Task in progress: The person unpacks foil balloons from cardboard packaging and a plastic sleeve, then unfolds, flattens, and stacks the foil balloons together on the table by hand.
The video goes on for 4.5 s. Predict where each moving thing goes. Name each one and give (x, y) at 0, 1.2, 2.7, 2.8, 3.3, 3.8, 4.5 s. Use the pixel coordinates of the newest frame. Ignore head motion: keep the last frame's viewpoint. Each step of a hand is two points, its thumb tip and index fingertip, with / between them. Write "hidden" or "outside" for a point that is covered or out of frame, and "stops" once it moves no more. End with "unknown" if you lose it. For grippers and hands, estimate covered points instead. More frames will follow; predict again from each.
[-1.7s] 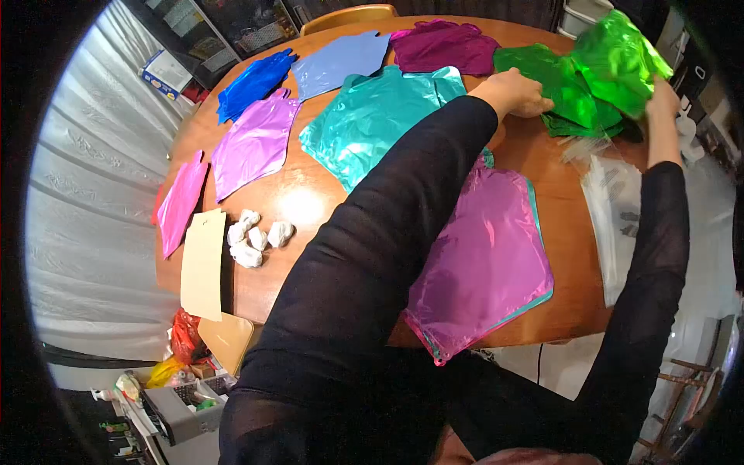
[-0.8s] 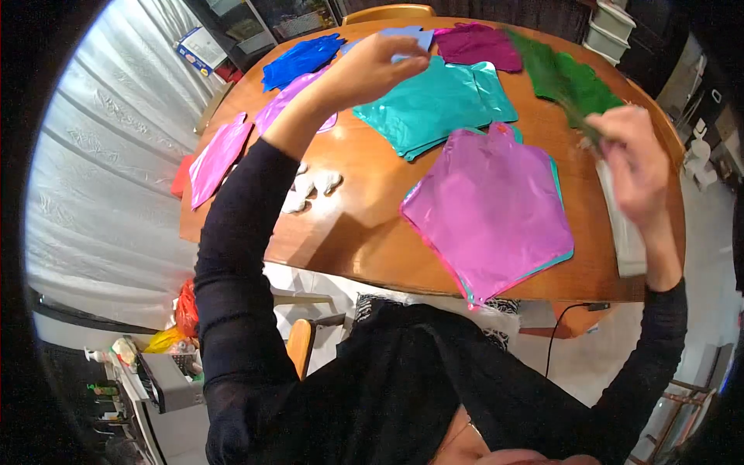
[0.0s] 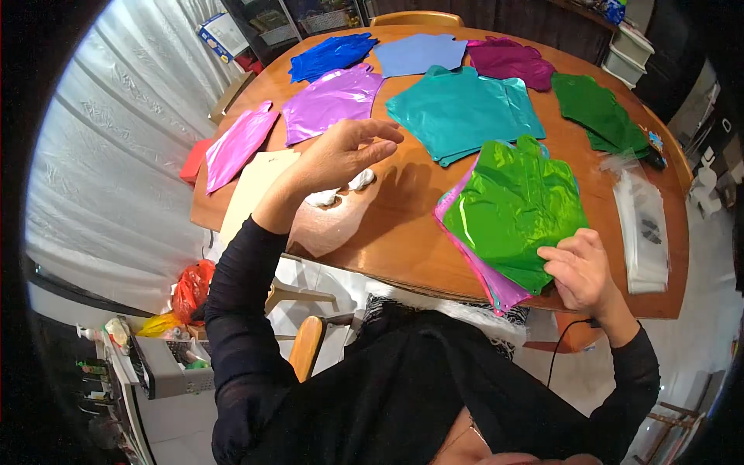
green foil balloon: (516, 212) (527, 245) stops
magenta foil balloon: (511, 60) (511, 60) (500, 49) (502, 48) (503, 49) (504, 59) (605, 66)
left hand: (391, 149)/(397, 144) (357, 120)/(368, 110) (461, 86)/(458, 87) (459, 86)/(457, 87) (476, 69)/(481, 64) (500, 82)/(490, 75) (504, 82)/(492, 72)
right hand: (555, 271)/(551, 268) (433, 120)/(442, 119) (491, 64)/(495, 66) (490, 63)/(494, 66) (493, 62)/(497, 69) (515, 45)/(517, 48) (612, 15)/(609, 11)

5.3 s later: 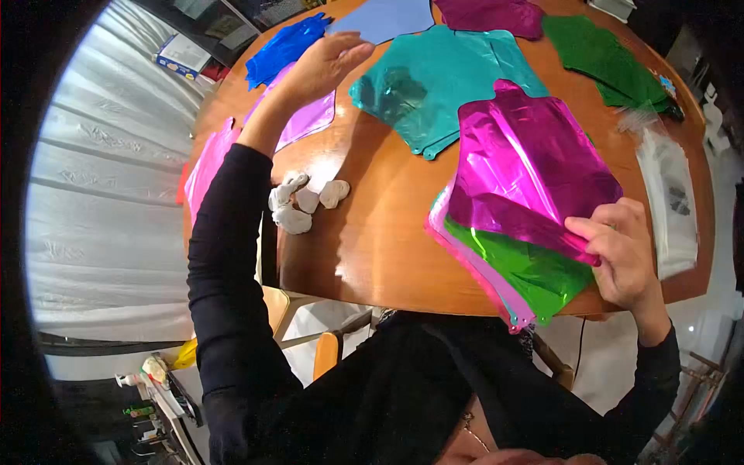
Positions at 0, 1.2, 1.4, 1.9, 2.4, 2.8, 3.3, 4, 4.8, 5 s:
magenta foil balloon: (529, 172) (514, 206) stops
pale blue foil balloon: (386, 16) (386, 16) (386, 16) (386, 16) (386, 16) (373, 13) (374, 13) (375, 12) (371, 4) outside
left hand: (372, 50)/(371, 47) (279, 135)/(289, 115) (255, 142)/(266, 122) (266, 111)/(273, 99) (299, 80)/(302, 74) (316, 63)/(318, 63) (333, 53)/(329, 55) (339, 51)/(335, 51) (380, 44)/(371, 43) (393, 39)/(379, 30)
right hand: (589, 252)/(591, 246) outside/(470, 458) outside (370, 56)/(382, 52) (359, 48)/(365, 46) (361, 32)/(366, 33) (363, 32)/(367, 33) (363, 33)/(368, 35) outside outside

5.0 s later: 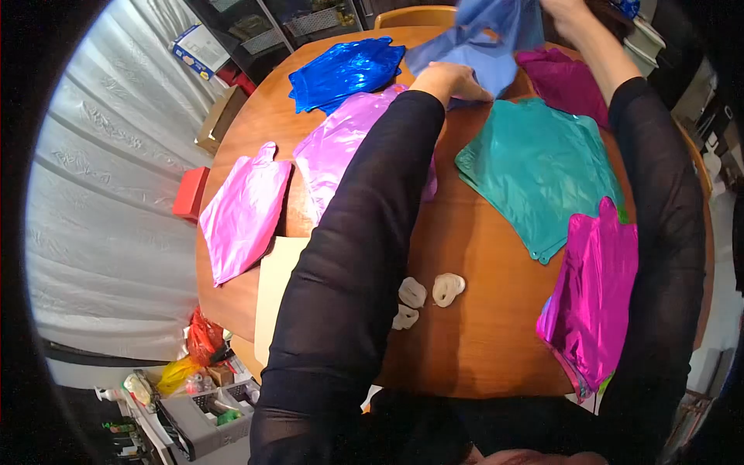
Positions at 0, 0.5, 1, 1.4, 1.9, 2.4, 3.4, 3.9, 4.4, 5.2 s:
pale blue foil balloon: (498, 21) (595, 47) (610, 282) (606, 298) (615, 237) stops
royal blue foil balloon: (345, 72) (345, 72) (345, 72) (345, 72) (345, 72) (345, 72) (332, 68) (331, 67) (336, 67) (340, 70)
left hand: (493, 101)/(469, 82) (490, 99)/(462, 77) (456, 105)/(442, 85) (412, 140)/(405, 121) (295, 153)/(296, 133) (255, 184)/(255, 168) (283, 123)/(280, 119) (296, 113)/(294, 114) (307, 105)/(300, 107) (312, 97)/(311, 92)
right hand: outside (660, 44)/(649, 33) (628, 348)/(632, 346) (616, 370)/(624, 360) (599, 457)/(594, 454) (424, 371)/(439, 371) (324, 94)/(330, 92) (328, 90)/(335, 94) (326, 86)/(331, 88) (324, 87)/(330, 86)

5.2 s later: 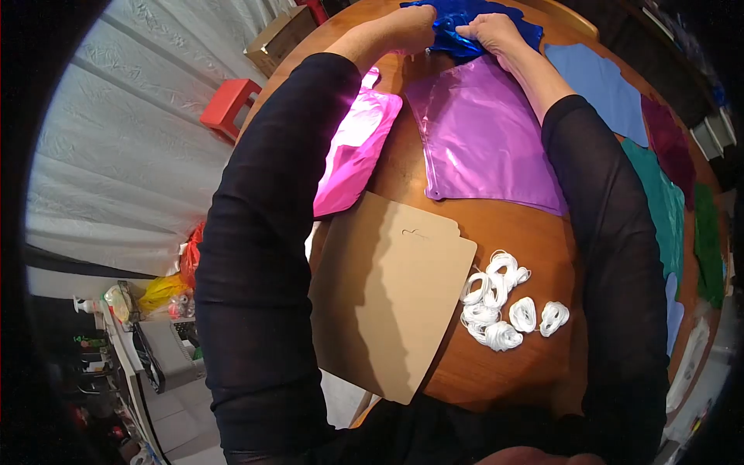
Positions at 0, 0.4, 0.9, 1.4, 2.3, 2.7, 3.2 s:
royal blue foil balloon: (471, 21) (470, 20) (468, 17) (511, 19) (729, 259) (650, 366) (652, 376)
left hand: (436, 35)/(432, 29) (448, 38)/(448, 39) (458, 54)/(452, 53) (470, 49)/(474, 46) (474, 42)/(474, 31) (609, 305)/(649, 279) (584, 461)/(632, 430)
right hand: (457, 30)/(463, 33) (457, 24)/(464, 32) (465, 32)/(466, 33) outside unknown

